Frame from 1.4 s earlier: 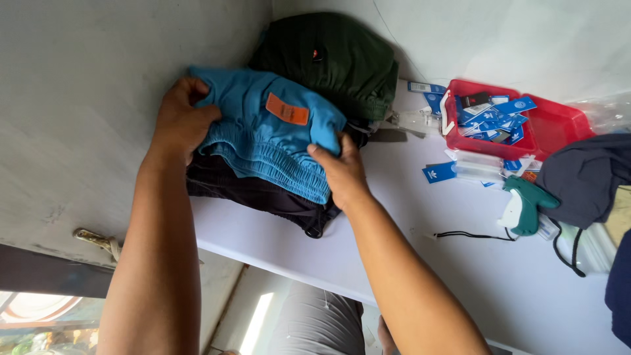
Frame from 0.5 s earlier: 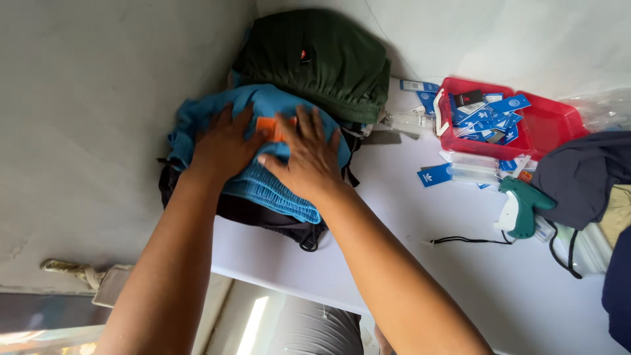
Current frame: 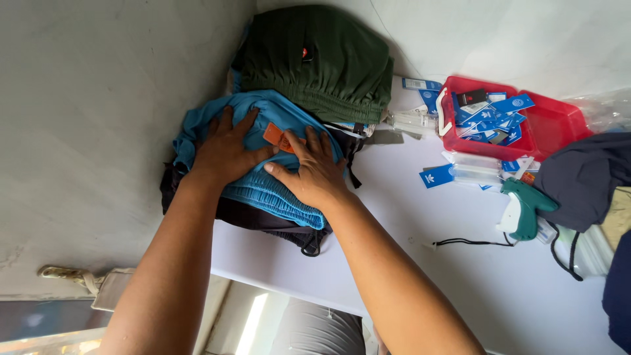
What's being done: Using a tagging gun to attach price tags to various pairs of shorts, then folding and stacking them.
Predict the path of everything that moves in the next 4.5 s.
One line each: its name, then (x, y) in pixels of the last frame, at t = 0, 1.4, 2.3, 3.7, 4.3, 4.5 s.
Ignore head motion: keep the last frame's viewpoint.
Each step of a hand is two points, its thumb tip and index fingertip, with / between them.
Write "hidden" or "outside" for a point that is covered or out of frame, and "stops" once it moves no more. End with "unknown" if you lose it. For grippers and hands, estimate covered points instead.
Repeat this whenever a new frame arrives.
light blue shorts with orange tag: (258, 156) (286, 154) stops
gray-purple shorts: (584, 179) (584, 179) (600, 171) (391, 205) (416, 182) (403, 204)
left hand: (280, 154)/(256, 118) (310, 179)/(304, 150) (488, 241)/(487, 227) (356, 179)/(378, 166) (364, 173)/(416, 180) (405, 221)/(393, 223)
right hand: (266, 166)/(289, 135) (379, 224)/(378, 224) (558, 221)/(599, 208) (466, 219)/(469, 195) (473, 228)/(484, 194) (461, 232)/(451, 217)

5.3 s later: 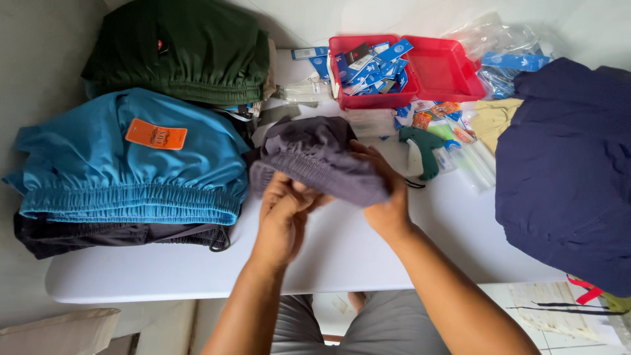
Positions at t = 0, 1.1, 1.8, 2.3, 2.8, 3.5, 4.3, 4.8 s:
gray-purple shorts: (315, 160) (345, 174) (352, 158) (345, 174) (340, 88) (331, 183) (330, 185) (318, 186)
left hand: (307, 196)/(308, 178) (300, 155)/(301, 156) (318, 158)/(308, 145) (289, 156)/(305, 139) (259, 81)/(191, 23) (291, 233)/(279, 188) (255, 149)/(255, 141) (294, 255)/(288, 220)
right hand: (359, 185)/(357, 171) (375, 168)/(379, 149) (395, 131)/(378, 122) (396, 104)/(384, 99) (447, 67)/(428, 45) (380, 192)/(385, 175) (380, 144)/(386, 132) (376, 235)/(372, 193)

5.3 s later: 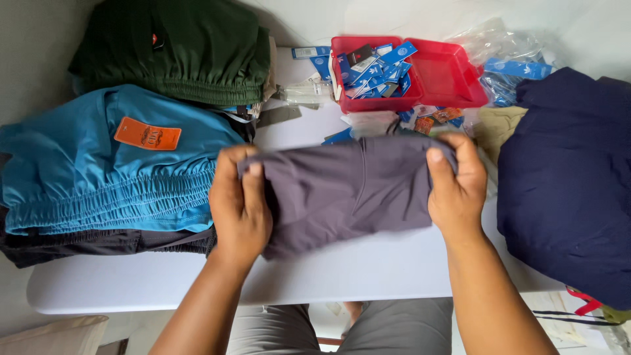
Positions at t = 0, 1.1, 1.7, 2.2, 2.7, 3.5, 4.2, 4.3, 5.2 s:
gray-purple shorts: (345, 192) (358, 183) (327, 136) (329, 160) (318, 163) (336, 172) (330, 192) stops
left hand: (251, 171)/(261, 164) (327, 167)/(339, 151) (305, 151)/(307, 156) (288, 174)/(299, 165) (276, 178)/(290, 164) (284, 191)/(296, 180) (335, 203)/(310, 165) (332, 209)/(305, 168) (323, 166)/(318, 159)
right hand: (434, 156)/(432, 146) (366, 166)/(379, 101) (399, 148)/(379, 146) (392, 160)/(385, 155) (374, 165)/(370, 161) (384, 172)/(392, 155) (342, 188)/(348, 158) (341, 193)/(354, 160) (337, 192)/(357, 163)

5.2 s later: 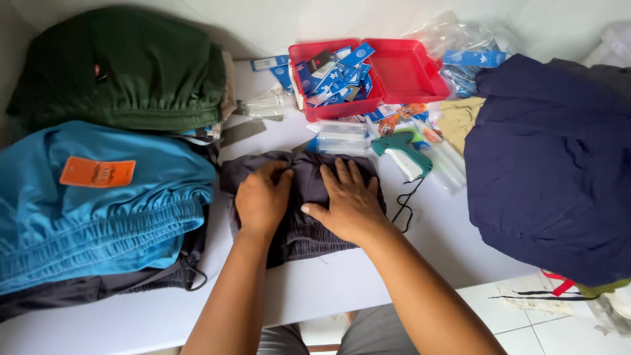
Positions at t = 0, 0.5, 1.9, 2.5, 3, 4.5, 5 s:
gray-purple shorts: (301, 205) (314, 203) (305, 204) stops
red and yellow price tag: (388, 124) (388, 124) (379, 120) (337, 118) (329, 149) (323, 150) (322, 150)
right hand: (305, 205)/(324, 171) (397, 126)/(397, 122) (380, 140)/(388, 131) (347, 137)/(346, 136) (332, 162)/(328, 167) (326, 164)/(323, 170) (326, 166)/(323, 170)

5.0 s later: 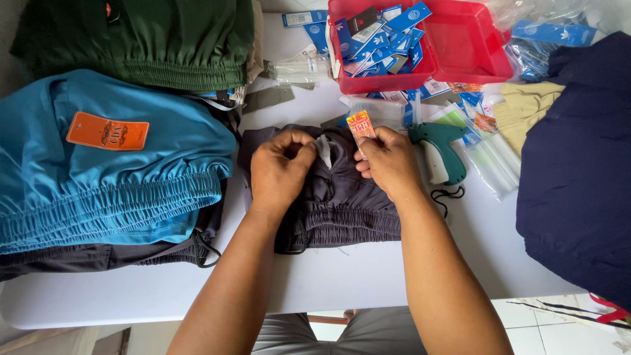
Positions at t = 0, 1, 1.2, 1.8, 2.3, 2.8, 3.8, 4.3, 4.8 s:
teal and white tagging gun: (438, 149) (438, 149) (438, 149) (438, 149) (438, 149) (430, 137) (393, 144) (366, 150) (364, 152)
red and yellow price tag: (361, 129) (346, 129) (344, 133) (346, 134) (340, 127) stops
left hand: (310, 153)/(315, 149) (319, 158)/(318, 158) (324, 156)/(316, 157) (311, 150)/(318, 150) (318, 152)/(326, 150) (329, 158)/(327, 150) (327, 155)/(326, 143) (332, 153)/(331, 138) (330, 155)/(330, 136)
right hand: (361, 146)/(357, 151) (347, 148)/(343, 156) (345, 149)/(342, 158) (352, 146)/(347, 152) (334, 146)/(335, 144) (431, 131)/(448, 125) (375, 166)/(373, 155) (353, 168)/(364, 172) (353, 171)/(353, 166)

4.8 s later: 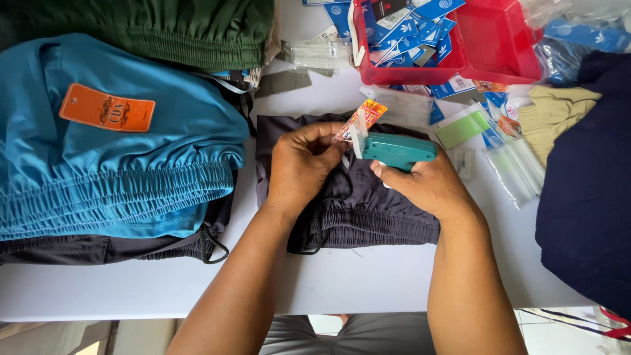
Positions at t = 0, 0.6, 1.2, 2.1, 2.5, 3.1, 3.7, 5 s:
teal and white tagging gun: (394, 152) (393, 150) (379, 151) (382, 149) (383, 150) (378, 150) (391, 149) (381, 152)
red and yellow price tag: (361, 120) (362, 118) (363, 114) (340, 115) (339, 118) (351, 106) (342, 118) hidden
left hand: (352, 151)/(354, 130) (346, 149)/(342, 125) (339, 147)/(339, 117) (338, 146)/(321, 122) (329, 143)/(314, 121) (331, 145)/(315, 111) (329, 146)/(306, 122) (331, 146)/(308, 105)
right hand: (378, 170)/(378, 165) (378, 170)/(379, 168) (373, 164)/(373, 164) (356, 169)/(371, 177) (360, 172)/(374, 180) (359, 174)/(364, 179) (368, 169)/(374, 175) (361, 174)/(365, 179)

